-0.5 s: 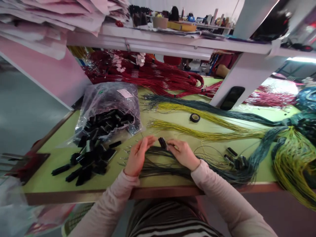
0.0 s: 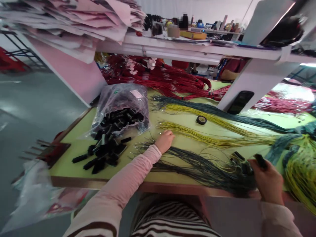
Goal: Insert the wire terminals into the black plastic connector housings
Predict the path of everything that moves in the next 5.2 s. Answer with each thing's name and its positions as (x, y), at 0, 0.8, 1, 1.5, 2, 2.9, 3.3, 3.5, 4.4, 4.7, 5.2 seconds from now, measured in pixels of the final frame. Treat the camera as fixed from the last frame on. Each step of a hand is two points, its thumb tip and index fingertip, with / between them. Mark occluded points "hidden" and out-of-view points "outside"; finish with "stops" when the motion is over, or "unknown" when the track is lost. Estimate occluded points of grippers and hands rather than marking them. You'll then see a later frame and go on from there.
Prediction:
black connector housing: (261, 161) (247, 164) stops
black connector housing: (126, 140) (126, 140) (126, 140) (126, 140) (135, 153) (153, 155) (154, 157) (154, 157) (155, 157) stops
dark green wire: hidden hidden hidden (162, 157) (144, 149) (160, 159) (159, 162) (160, 161) (160, 161) (162, 160) (163, 160)
left hand: (174, 138)/(177, 141) (87, 88)/(92, 83) (133, 127)/(131, 126) (131, 141)/(132, 139) (132, 152)/(135, 146) (155, 159)/(153, 149) (154, 159)/(154, 149) (154, 159)/(154, 149) (156, 161)/(154, 150) stops
right hand: (247, 160)/(251, 157) (156, 166)/(154, 166) (165, 167)/(163, 167) (164, 160)/(161, 162) (144, 152)/(142, 156) (162, 159)/(160, 163) (162, 162)/(160, 167) (162, 162)/(159, 166) (161, 161)/(159, 166) (164, 161)/(161, 164) (164, 160)/(161, 164)

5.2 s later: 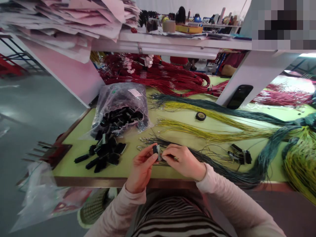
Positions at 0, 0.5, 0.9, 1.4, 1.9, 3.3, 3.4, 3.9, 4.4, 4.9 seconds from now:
black connector housing: (157, 151) (153, 148) (156, 143) (162, 135) (166, 136) (167, 137) (167, 137) (168, 137) (168, 137) (171, 136)
dark green wire: (163, 155) (161, 153) (162, 148) (168, 140) (172, 140) hidden hidden hidden hidden hidden
yellow wire: hidden hidden (176, 127) (171, 130) (175, 133) (173, 136) (172, 136) (173, 137) (174, 138) (177, 140)
left hand: (157, 155)/(155, 145) (155, 151)/(153, 143) (157, 143)/(156, 138) (163, 136)/(161, 131) (166, 138)/(165, 131) (168, 139)/(165, 132) (168, 140)/(165, 132) (169, 140)/(166, 132) (170, 140)/(167, 132) (169, 138)/(169, 130)
right hand: (165, 156)/(162, 160) (167, 152)/(164, 156) (175, 128)/(175, 132) (171, 132)/(170, 133) (174, 134)/(175, 139) (173, 136)/(174, 141) (173, 137)/(174, 142) (172, 138)/(173, 143) (173, 138)/(173, 143) (179, 142)/(176, 140)

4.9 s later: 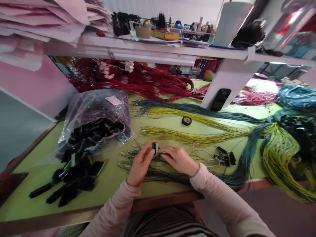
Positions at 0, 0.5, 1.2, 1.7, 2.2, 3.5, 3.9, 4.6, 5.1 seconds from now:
black connector housing: (155, 149) (231, 135) hidden hidden hidden hidden hidden hidden hidden
black connector housing: hidden hidden (96, 168) (111, 164) (107, 160) (147, 154) (146, 157) stops
yellow wire: (161, 152) (226, 144) hidden hidden hidden hidden hidden hidden hidden
dark green wire: hidden hidden hidden (153, 155) (147, 160) (154, 152) (152, 153) (153, 156) (151, 158)
left hand: (152, 152)/(153, 141) (170, 142)/(178, 139) (98, 170)/(96, 161) (113, 167)/(116, 159) (110, 161)/(111, 153) (144, 155)/(146, 150) (144, 157)/(146, 149) (141, 157)/(142, 149) (142, 157)/(142, 149)
right hand: (163, 155)/(160, 152) (226, 148)/(226, 141) (193, 163)/(192, 162) (153, 158)/(153, 157) (148, 163)/(151, 165) (151, 153)/(151, 155) (151, 155)/(150, 157) (153, 156)/(155, 163) (151, 160)/(152, 166)

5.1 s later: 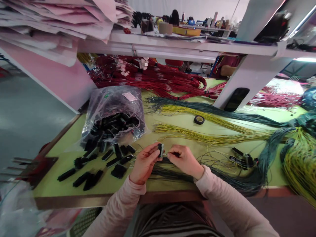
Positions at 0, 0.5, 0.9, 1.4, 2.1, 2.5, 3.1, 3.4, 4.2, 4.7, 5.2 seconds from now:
black connector housing: (161, 151) (160, 149) (160, 150) (160, 149) (154, 146) (156, 147) (158, 149) (159, 149) (161, 149) (162, 149) (163, 150)
dark green wire: (168, 153) (167, 152) (165, 153) (165, 152) (161, 152) hidden hidden hidden hidden hidden hidden
yellow wire: hidden hidden hidden hidden (172, 139) (164, 144) (166, 147) (166, 148) (167, 148) (167, 149) (168, 151)
left hand: (160, 152)/(159, 144) (159, 152)/(158, 144) (159, 152)/(158, 144) (160, 152)/(158, 145) (154, 147)/(153, 142) (155, 148)/(154, 143) (158, 150)/(157, 144) (158, 150)/(157, 144) (160, 151)/(158, 143) stops
right hand: (168, 155)/(169, 161) (167, 153)/(169, 161) (164, 154)/(164, 160) (164, 154)/(163, 157) (171, 140)/(171, 143) (163, 145)/(162, 149) (166, 147)/(166, 150) (167, 149)/(167, 152) (167, 149)/(167, 152) (167, 150)/(167, 153) (168, 152)/(168, 156)

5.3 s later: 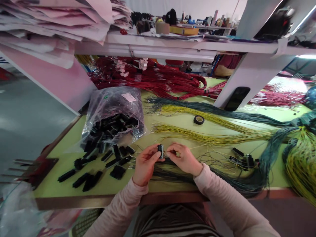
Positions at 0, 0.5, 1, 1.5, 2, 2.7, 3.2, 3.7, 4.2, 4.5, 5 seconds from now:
black connector housing: (161, 151) (235, 160) hidden hidden hidden hidden hidden hidden hidden hidden hidden
black connector housing: hidden hidden (124, 159) (143, 148) (157, 146) (157, 147) stops
yellow wire: (167, 152) (239, 163) hidden hidden hidden hidden hidden hidden hidden hidden hidden
yellow wire: hidden hidden (176, 141) (161, 147) (167, 145) (166, 148) (164, 151) (165, 152) stops
left hand: (160, 153)/(158, 145) (130, 157)/(129, 152) (126, 159)/(127, 154) (142, 152)/(141, 144) (160, 149)/(157, 139) (155, 149)/(157, 138) (155, 149)/(156, 141) (156, 150)/(155, 141) stops
right hand: (166, 154)/(166, 156) (238, 160)/(238, 166) (175, 145)/(174, 146) (163, 150)/(160, 150) (167, 147)/(164, 149) (166, 150)/(164, 152) (166, 153)/(163, 157) (166, 154)/(163, 157) (163, 152)/(161, 158) (163, 152)/(161, 155) (162, 154)/(161, 159)

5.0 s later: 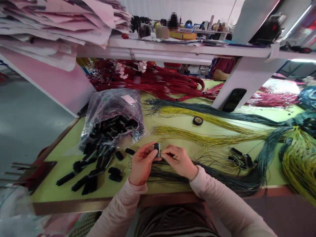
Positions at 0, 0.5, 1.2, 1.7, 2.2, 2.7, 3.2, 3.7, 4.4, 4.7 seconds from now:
yellow wire: hidden (167, 134) (162, 137) (161, 137) (164, 144) (165, 146) (164, 146) (163, 147) stops
right hand: (163, 155)/(162, 159) (167, 137)/(168, 139) (162, 137)/(161, 140) (160, 139)/(158, 140) (164, 146)/(162, 146) (165, 147)/(166, 153) (165, 147)/(168, 154) (163, 149)/(165, 156) (162, 150)/(162, 153) (164, 154)/(163, 154)

